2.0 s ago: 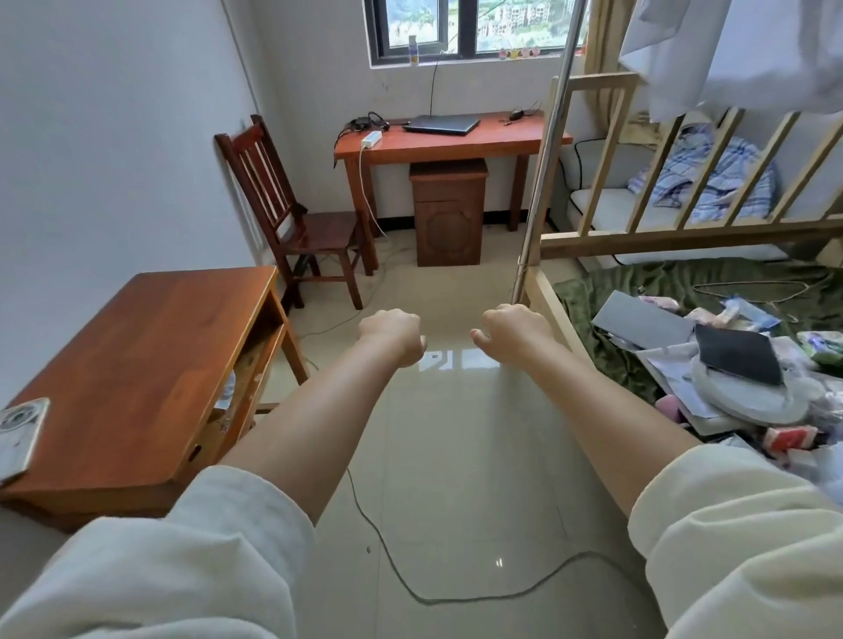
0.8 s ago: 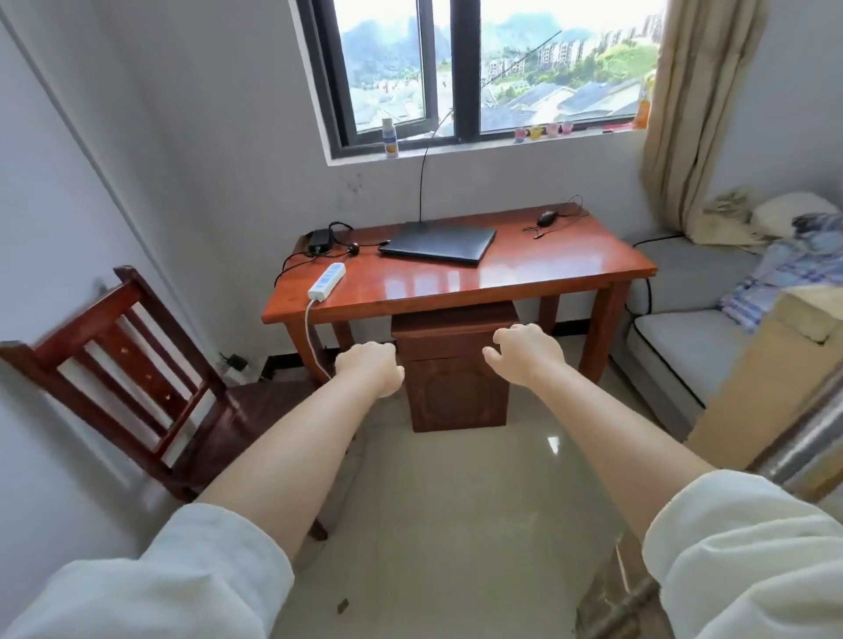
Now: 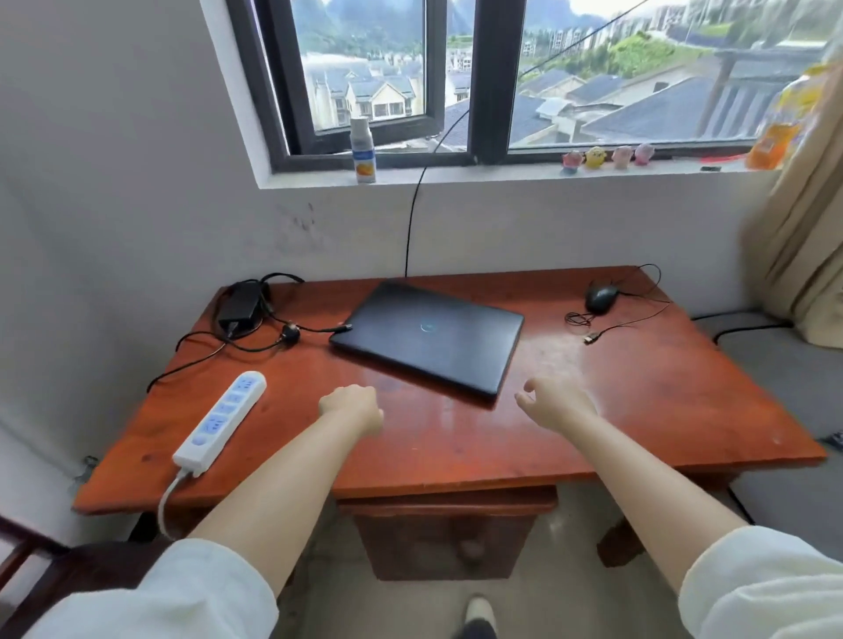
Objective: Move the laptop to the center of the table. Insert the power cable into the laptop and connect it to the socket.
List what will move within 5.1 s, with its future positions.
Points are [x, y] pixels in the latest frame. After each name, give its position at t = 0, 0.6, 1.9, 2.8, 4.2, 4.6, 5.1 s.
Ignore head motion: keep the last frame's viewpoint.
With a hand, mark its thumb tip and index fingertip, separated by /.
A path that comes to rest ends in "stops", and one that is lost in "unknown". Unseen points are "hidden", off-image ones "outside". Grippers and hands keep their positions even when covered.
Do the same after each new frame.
black Dell laptop: [428, 336] [428, 331] [447, 382] stops
black laptop power cable with adapter: [283, 333] [283, 333] [283, 333] [283, 333] [284, 352] [287, 348] [288, 345]
left hand: [376, 403]/[365, 398] [381, 321]/[363, 317] [391, 378]/[343, 388] [381, 376]/[348, 374] [324, 355]/[332, 356] [321, 360]/[324, 358] [322, 378]/[321, 364]
right hand: [521, 388]/[530, 394] [492, 348]/[511, 349] [501, 349]/[530, 346] [466, 364]/[473, 349] [373, 349]/[379, 344] [368, 344]/[379, 344] [363, 336]/[377, 345]

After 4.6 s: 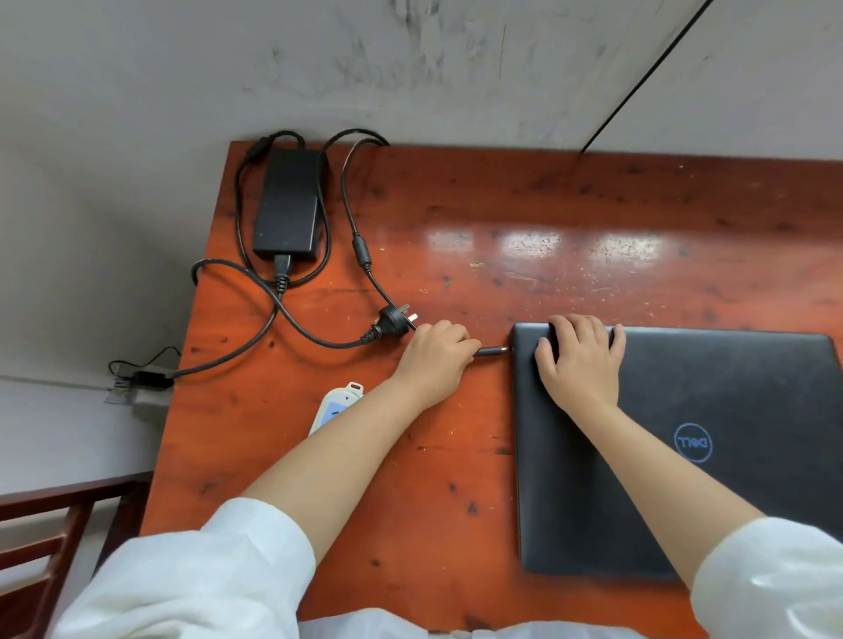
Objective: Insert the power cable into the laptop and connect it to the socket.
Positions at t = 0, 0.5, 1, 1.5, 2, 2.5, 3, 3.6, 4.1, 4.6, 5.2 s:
black laptop power cable with adapter: [391, 321] [396, 318] [405, 315] [401, 321] [389, 327] [325, 383] [311, 418] [318, 412] [313, 415] [333, 422] [336, 422]
left hand: [457, 362]/[463, 356] [462, 396]/[465, 380] [465, 390]/[471, 374] [472, 384]/[479, 374] [388, 341]/[366, 324] [306, 404]/[302, 385] [303, 407]/[306, 393] [311, 401]/[307, 396] [308, 405]/[306, 398] [328, 412]/[323, 396] [337, 415]/[330, 401]
right hand: [546, 342]/[554, 327] [548, 338]/[552, 331] [548, 343]/[552, 343] [548, 343]/[552, 343] [544, 349]/[557, 324] [469, 437]/[469, 415] [416, 473]/[423, 438] [415, 477]/[423, 442] [414, 469]/[424, 432] stops

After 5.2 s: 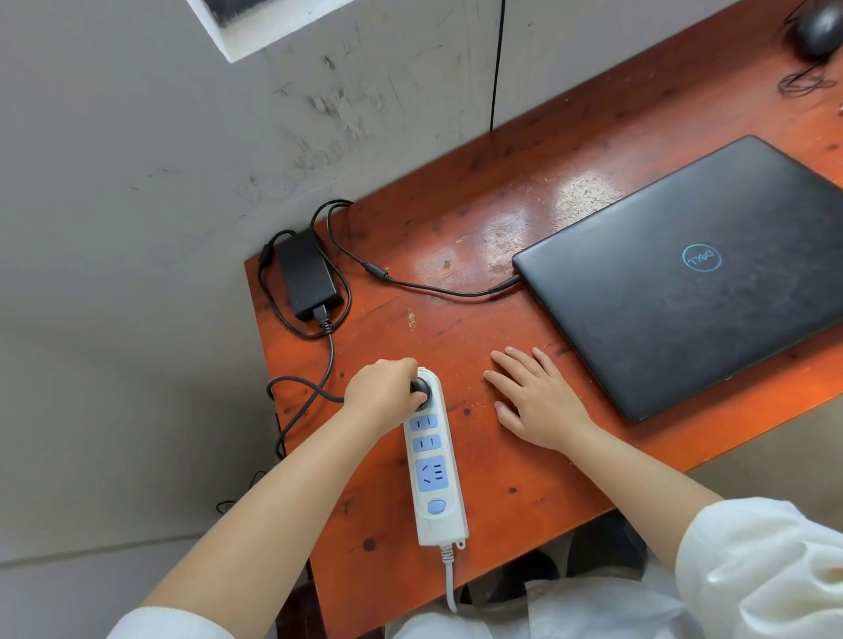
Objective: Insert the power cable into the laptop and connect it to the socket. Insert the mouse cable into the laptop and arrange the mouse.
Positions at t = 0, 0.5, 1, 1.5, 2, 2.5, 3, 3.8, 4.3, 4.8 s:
black laptop power cable with adapter: [418, 391] [423, 390] [411, 382] [410, 230] stops
black wired mouse: [819, 30] [819, 30] [819, 30] [819, 30] [819, 30] [819, 30] [821, 30] [841, 14] outside outside
left hand: [415, 384]/[405, 380] [423, 387]/[412, 386] [429, 364]/[415, 364] [777, 163]/[735, 134] outside [832, 77]/[793, 74] [778, 182]/[732, 180] [773, 196]/[725, 190] stops
right hand: [501, 405]/[490, 374] [502, 414]/[493, 382] [525, 358]/[510, 331] outside outside outside outside/[841, 115] [811, 169]/[812, 155] [811, 170]/[812, 155] [809, 140]/[786, 144]

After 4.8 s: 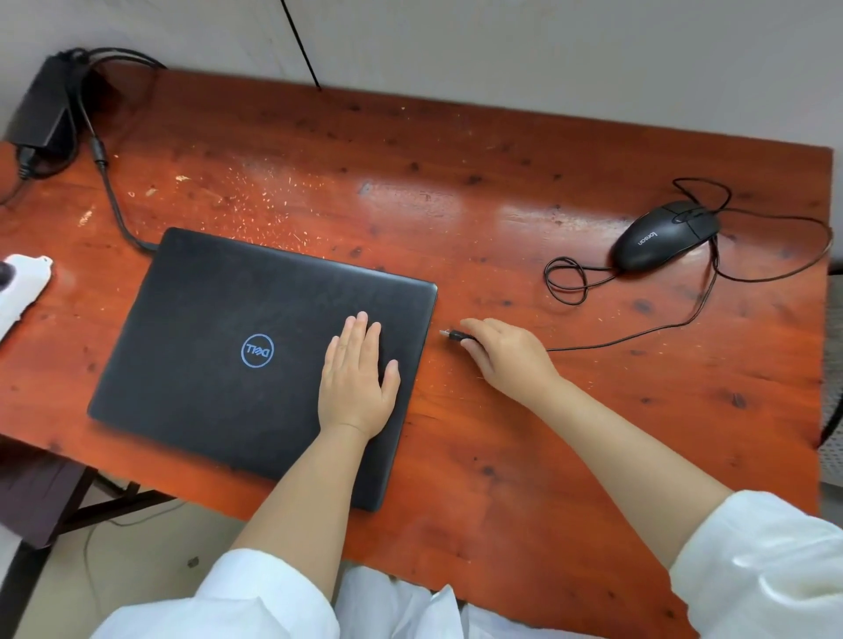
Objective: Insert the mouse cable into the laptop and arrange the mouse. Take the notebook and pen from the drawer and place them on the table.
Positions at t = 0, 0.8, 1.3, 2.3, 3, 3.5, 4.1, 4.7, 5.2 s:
black wired mouse: [663, 237] [662, 238] [661, 237] [668, 240] [655, 227] [477, 480] [470, 511] stops
wooden cabinet drawer: hidden hidden hidden hidden hidden hidden [369, 425] [369, 425] [356, 405]
left hand: [386, 356]/[369, 318] [386, 354]/[369, 316] [386, 356]/[368, 316] [383, 356]/[367, 318] [382, 355]/[368, 317] [375, 385]/[367, 335] [199, 546]/[215, 502] [136, 543]/[142, 507] [209, 442]/[211, 417]
right hand: [463, 335]/[465, 322] [464, 359]/[460, 341] [462, 358]/[457, 342] [531, 285]/[524, 267] [615, 244]/[622, 217] [453, 497]/[461, 456] [315, 613]/[319, 593] [258, 595]/[284, 581] [350, 497]/[392, 495]

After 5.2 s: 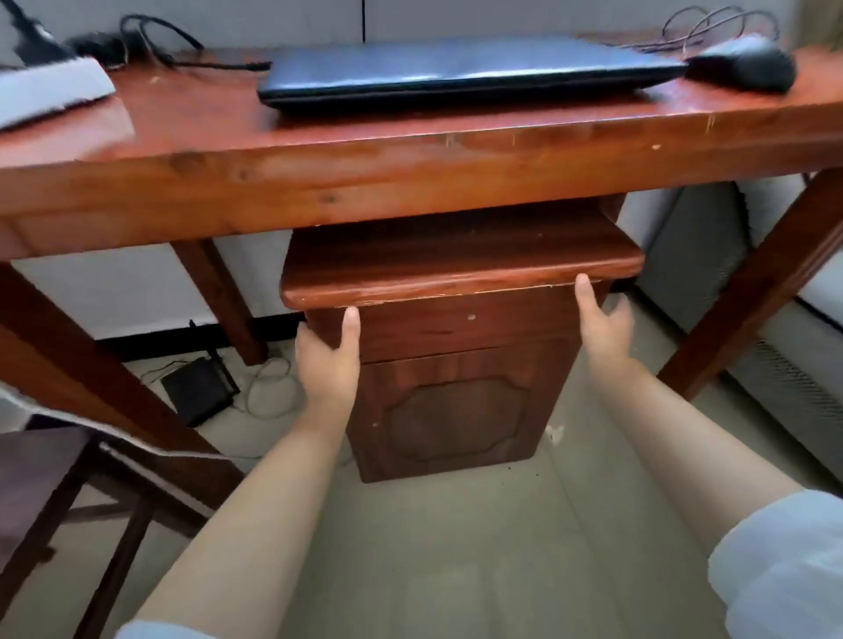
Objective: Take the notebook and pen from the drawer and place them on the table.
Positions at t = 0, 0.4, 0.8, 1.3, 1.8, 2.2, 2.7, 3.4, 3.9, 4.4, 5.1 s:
wooden cabinet drawer: [468, 323] [467, 313] [467, 317] [476, 359] [474, 387] [476, 420] [485, 427] [485, 427] [485, 427] [485, 427] [487, 368]
gray notebook with clasp: hidden hidden hidden [497, 429] [497, 429] [497, 429] [475, 394] [486, 372] [536, 511] [466, 392] [472, 319]
black and clear pen: hidden hidden hidden [470, 321] [470, 321] [470, 321] [476, 352] [559, 338] [584, 365] [580, 276] [490, 407]
left hand: [348, 307]/[320, 315] [355, 282]/[320, 294] [305, 281]/[310, 304] [357, 341]/[293, 360] [401, 386]/[396, 360] [418, 444]/[402, 424] [403, 392]/[387, 377] [441, 384]/[391, 365] [415, 445]/[413, 411] [372, 331]/[389, 284] [399, 295]/[376, 269]
right hand: [578, 277]/[607, 290] [570, 267]/[601, 273] [569, 264]/[603, 268] [601, 319]/[647, 322] [519, 383]/[538, 360] [520, 420]/[543, 410] [495, 351]/[488, 348] [508, 334]/[521, 336] [529, 357]/[556, 377] [570, 283]/[561, 298] [486, 389]/[499, 341]

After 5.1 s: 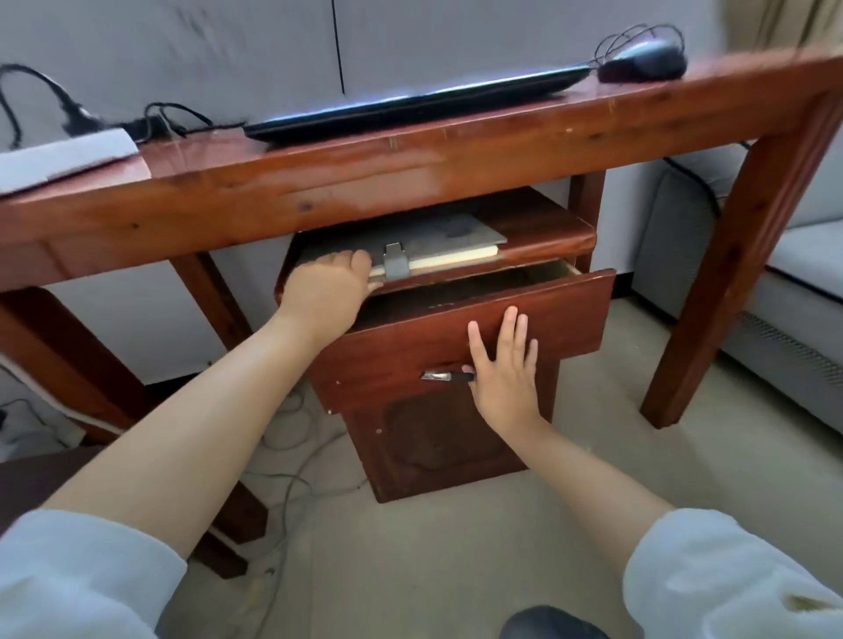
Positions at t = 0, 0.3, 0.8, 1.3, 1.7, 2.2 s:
wooden cabinet drawer: [464, 345] [443, 312] stops
gray notebook with clasp: [395, 245] [383, 235] [375, 251] [308, 124] hidden hidden
black and clear pen: [468, 377] [465, 337] [491, 279] [505, 260] outside outside
left hand: [370, 277]/[349, 258] [341, 313]/[320, 293] [337, 327]/[322, 301] [364, 285]/[341, 288] [192, 182]/[179, 249] outside
right hand: [468, 368]/[473, 321] [472, 331]/[455, 288] [462, 262]/[451, 273] [472, 294]/[475, 287] [394, 117]/[384, 141] [216, 44]/outside

